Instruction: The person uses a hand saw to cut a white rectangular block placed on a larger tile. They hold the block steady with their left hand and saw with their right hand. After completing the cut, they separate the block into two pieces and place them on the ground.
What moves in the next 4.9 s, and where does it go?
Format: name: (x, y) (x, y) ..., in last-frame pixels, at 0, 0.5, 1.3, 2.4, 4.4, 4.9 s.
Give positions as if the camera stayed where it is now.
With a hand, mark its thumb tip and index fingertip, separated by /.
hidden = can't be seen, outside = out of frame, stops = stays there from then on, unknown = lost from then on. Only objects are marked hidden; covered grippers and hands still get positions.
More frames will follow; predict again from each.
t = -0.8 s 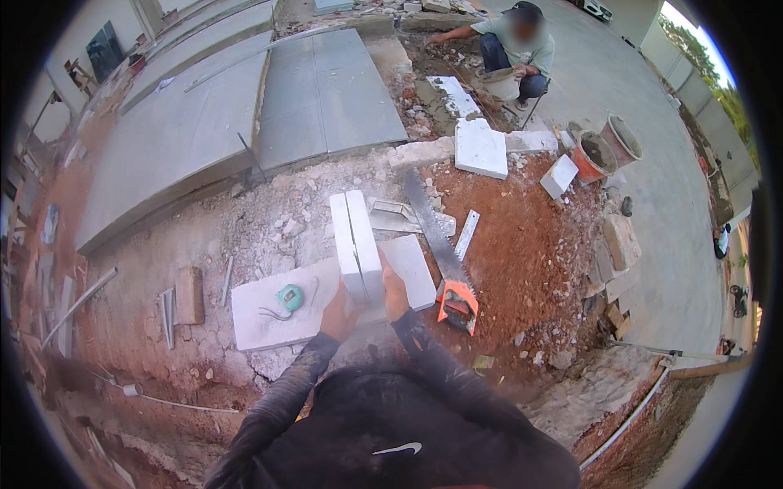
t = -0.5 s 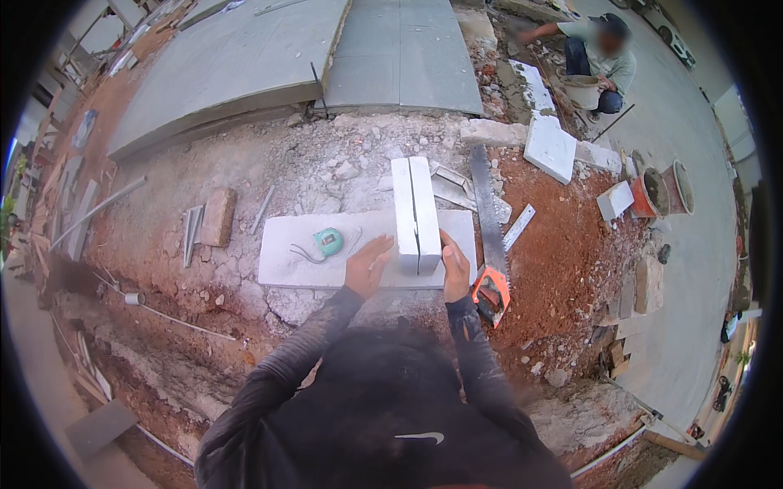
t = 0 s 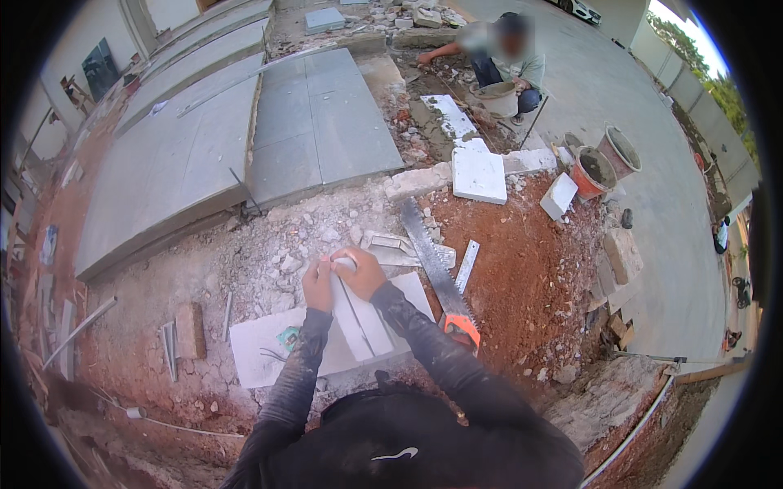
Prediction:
white block half: (349, 315) (350, 305) (340, 296) (329, 360) (455, 183) (490, 193)
white block half: (369, 311) (369, 309) (386, 295) (437, 322) (496, 183) (496, 183)
left hand: (323, 258)/(332, 264) (329, 258)/(334, 273) (325, 261)/(336, 268) (316, 366)/(278, 338) (451, 179)/(446, 186) (552, 274)/(545, 268)
right hand: (335, 266)/(336, 258) (339, 265)/(341, 258) (377, 258)/(378, 252) (447, 335)/(473, 310) (544, 457)/(539, 458) (593, 380)/(584, 386)

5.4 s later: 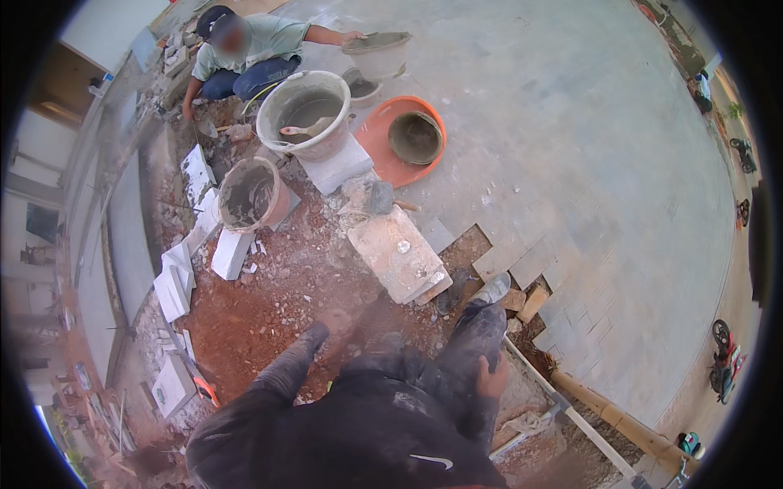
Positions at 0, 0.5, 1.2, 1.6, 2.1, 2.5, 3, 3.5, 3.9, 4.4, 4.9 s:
red mortar bucket: (254, 196) (254, 196) (254, 196) (254, 196) (254, 196) (254, 196) (253, 219) (383, 356) (429, 275) (474, 160) (372, 27)
nested beige buckets: (415, 138) (415, 138) (415, 138) (415, 138) (415, 138) (415, 138) (415, 138) (398, 149) (414, 147) (411, 60) outside
left hand: (349, 319)/(349, 319) (480, 299)/(453, 298) (498, 177)/(479, 196) (456, 130)/(454, 148) (422, 179)/(427, 186) (291, 236)/(307, 248) (256, 295)/(257, 293) (406, 455)/(408, 454) (478, 373)/(477, 373) (481, 236)/(479, 239) (373, 54)/(369, 61)
right hand: (481, 357)/(498, 351) (538, 274)/(542, 268) (537, 130)/(534, 133) (552, 124)/(548, 123) (450, 72)/(454, 76) (435, 70)/(438, 76) (426, 110)/(432, 111) (389, 162)/(389, 137) (421, 133)/(435, 130) (418, 43)/(428, 51) outside

